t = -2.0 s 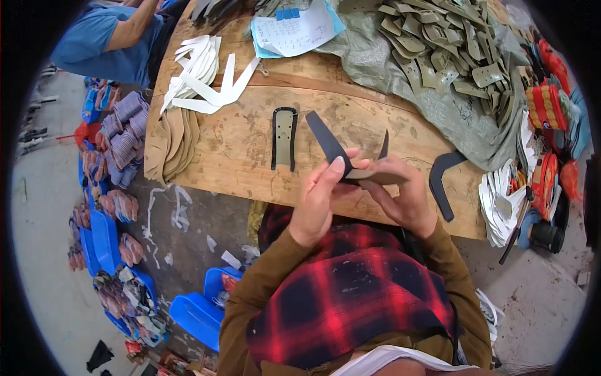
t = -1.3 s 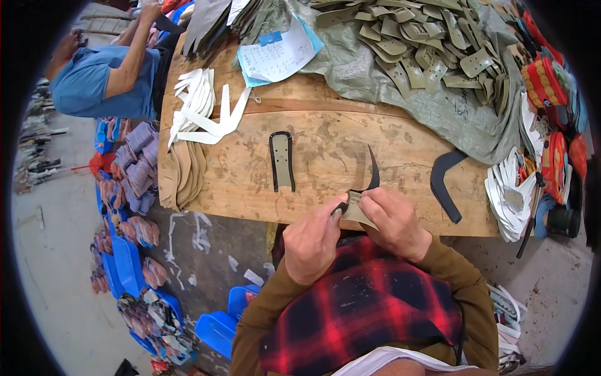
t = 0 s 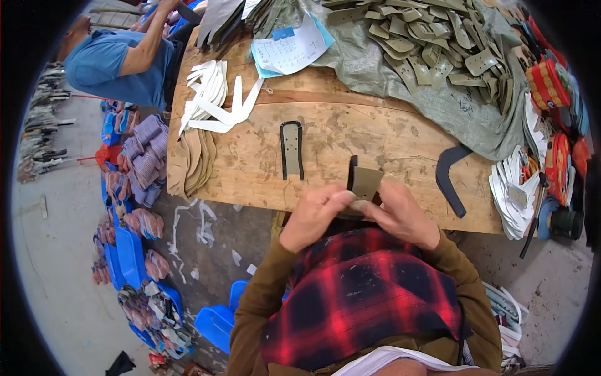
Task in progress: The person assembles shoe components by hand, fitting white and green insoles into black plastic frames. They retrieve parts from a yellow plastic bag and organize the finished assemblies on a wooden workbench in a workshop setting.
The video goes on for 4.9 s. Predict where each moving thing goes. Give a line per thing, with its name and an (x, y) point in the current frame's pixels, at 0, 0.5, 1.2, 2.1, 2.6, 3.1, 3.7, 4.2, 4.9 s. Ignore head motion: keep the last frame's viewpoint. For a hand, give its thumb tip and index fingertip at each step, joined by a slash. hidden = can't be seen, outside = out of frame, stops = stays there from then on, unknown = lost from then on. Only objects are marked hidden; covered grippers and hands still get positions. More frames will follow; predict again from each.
olive perforated insole board: (365, 186) (362, 202) (341, 212) (353, 185) (353, 197) (365, 199) (350, 201) (369, 221) (370, 214)
black V-shaped edging strip: (352, 175) (349, 205) (359, 178) (364, 180) (342, 190) (354, 192) (351, 172) (377, 235) (362, 204)
left hand: (347, 197)/(351, 194) (353, 214)/(362, 176) (339, 208)/(332, 202) (340, 187)/(340, 180) (360, 203)/(364, 198) (369, 205)/(373, 184) (329, 161)/(339, 170) (364, 227)/(359, 189) (358, 220)/(353, 219)
right hand: (364, 206)/(358, 181) (351, 210)/(357, 193) (358, 185)/(351, 183) (385, 171)/(368, 168) (364, 175)/(358, 181) (377, 148)/(375, 163) (351, 183)/(355, 193) (363, 214)/(375, 213) (372, 191)/(376, 191)

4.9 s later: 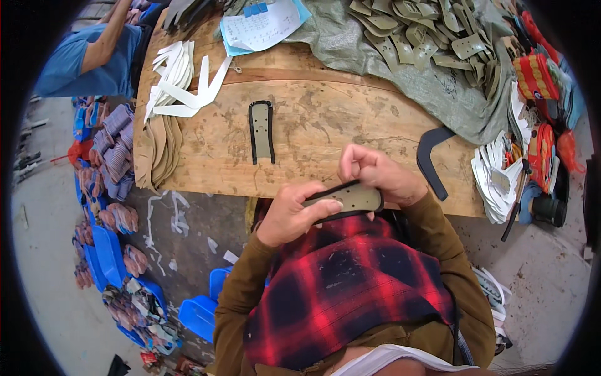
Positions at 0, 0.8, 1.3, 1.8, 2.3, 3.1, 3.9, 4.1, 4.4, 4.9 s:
olive perforated insole board: (347, 199) (345, 166) (330, 148) (333, 167) (334, 162) (269, 131) (242, 124) (228, 126) (258, 93) (232, 110)
black V-shaped edging strip: (338, 189) (334, 158) (318, 141) (330, 158) (320, 161) (277, 139) (248, 123) (228, 123) hidden hidden
olive insole board with black edging: (261, 131) (261, 131) (261, 131) (261, 131) (261, 131) (261, 131) (239, 127) (241, 124) (296, 81) (284, 84)
left hand: (335, 206)/(329, 205) (339, 174)/(338, 181) (317, 158)/(325, 150) (295, 156)/(350, 178) (329, 177)/(345, 179) (283, 134)/(245, 123) (254, 232)/(257, 229) (292, 236)/(291, 237) (306, 216)/(302, 211) (300, 215)/(295, 218)
right hand: (350, 176)/(354, 175) (354, 130)/(346, 139) (327, 154)/(319, 122) (353, 121)/(342, 128) (329, 159)/(327, 138) (325, 154)/(317, 147) (242, 144)/(245, 129) (233, 144)/(229, 115) (261, 125)/(277, 83) (230, 145)/(249, 95)

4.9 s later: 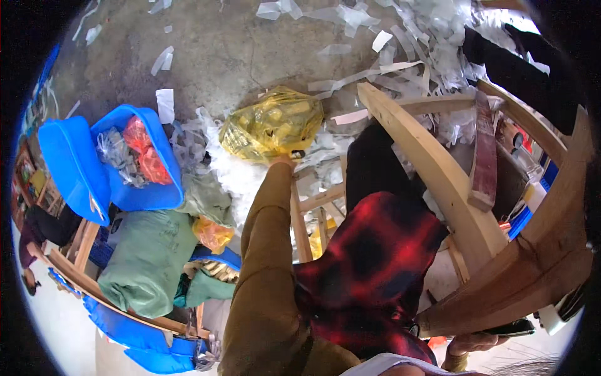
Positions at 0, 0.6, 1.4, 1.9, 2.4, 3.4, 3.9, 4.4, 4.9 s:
olive perforated insole board: (513, 329) (520, 303) (525, 285) (523, 315) outside outside outside outside hidden
black V-shaped edging strip: hidden hidden (527, 292) (528, 318) outside hidden hidden hidden hidden
olive insole board with black edging: (508, 288) (512, 283) (516, 273) (505, 338) outside outside outside outside hidden
yellow plastic bag of parts: (272, 125) (268, 143) (257, 223) outside outside outside outside outside outside
left hand: (298, 163)/(286, 152) (253, 173)/(252, 169) (205, 185)/(231, 180) unknown
right hand: (496, 340)/(511, 329) (494, 312)/(514, 310) (507, 294)/(522, 281) (504, 329)/(525, 302) outside outside/(378, 375) (413, 368)/(425, 365) outside outside

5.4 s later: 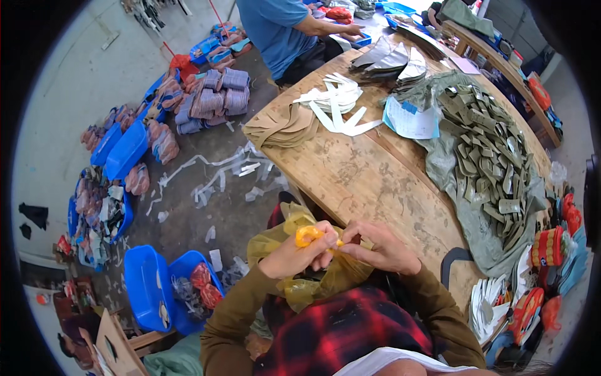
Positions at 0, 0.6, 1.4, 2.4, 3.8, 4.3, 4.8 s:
yellow plastic bag of parts: (305, 261) (324, 255) (309, 256) (301, 250) (300, 252) (284, 254) (286, 257)
left hand: (335, 235)/(336, 247) (317, 239)/(325, 230) (309, 243)/(314, 259) (291, 231)/(291, 247) (301, 237)/(300, 252) (324, 247)/(323, 237) (330, 242)/(325, 243)
right hand: (346, 252)/(344, 242) (327, 239)/(311, 232) (372, 238)/(365, 233) (315, 229)/(314, 237) (339, 251)/(340, 260) (322, 242)/(315, 231) (355, 265)/(355, 263)

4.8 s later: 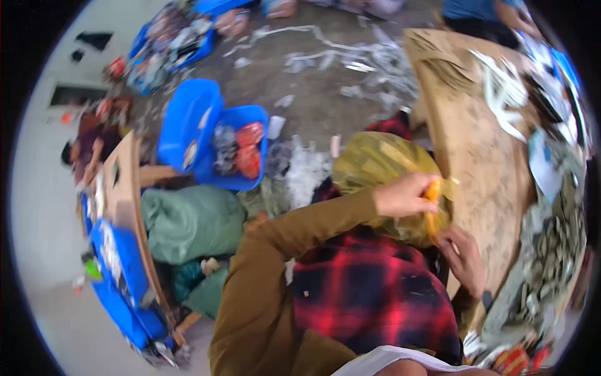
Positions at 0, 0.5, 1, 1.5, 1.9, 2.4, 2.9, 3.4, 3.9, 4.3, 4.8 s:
yellow plastic bag of parts: (390, 183) (411, 186) (409, 182) (385, 184) (305, 162) (236, 150) (258, 130) stops
left hand: (438, 202)/(431, 198) (426, 190)/(429, 184) (414, 194)/(412, 190) (412, 209)/(417, 195) (326, 193)/(317, 184) (230, 151)/(223, 146) (295, 145)/(296, 143) (473, 154)/(483, 128) (508, 191)/(528, 173) (518, 180)/(527, 163) (519, 171)/(526, 160)
right hand: (441, 241)/(442, 239) (432, 192)/(424, 184) (434, 196)/(432, 189) (458, 198)/(454, 189) (448, 154)/(463, 135) (448, 156)/(462, 134) (446, 183)/(464, 164) (446, 266)/(470, 260) (454, 272)/(469, 267) (456, 276)/(466, 273) (466, 275)/(471, 273)

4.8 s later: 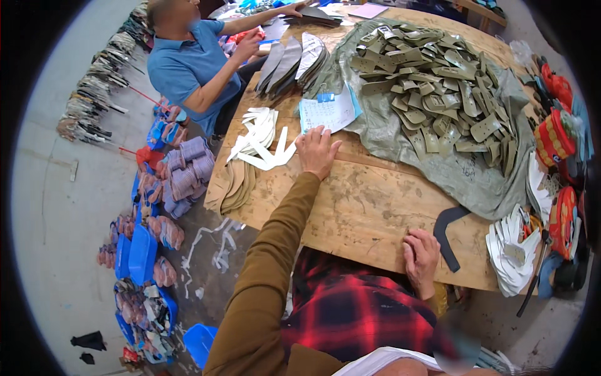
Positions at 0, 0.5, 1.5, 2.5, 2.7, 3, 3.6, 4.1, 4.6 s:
left hand: (338, 143)/(329, 132) (293, 285)/(298, 291) (307, 261)/(306, 264) unknown
right hand: (409, 246)/(410, 239) (449, 286)/(438, 293) (424, 279)/(419, 282) (410, 249)/(422, 233) (412, 251)/(422, 236) (395, 253)/(403, 235) (354, 234)/(348, 228) (315, 259)/(312, 241) (444, 239)/(455, 229)

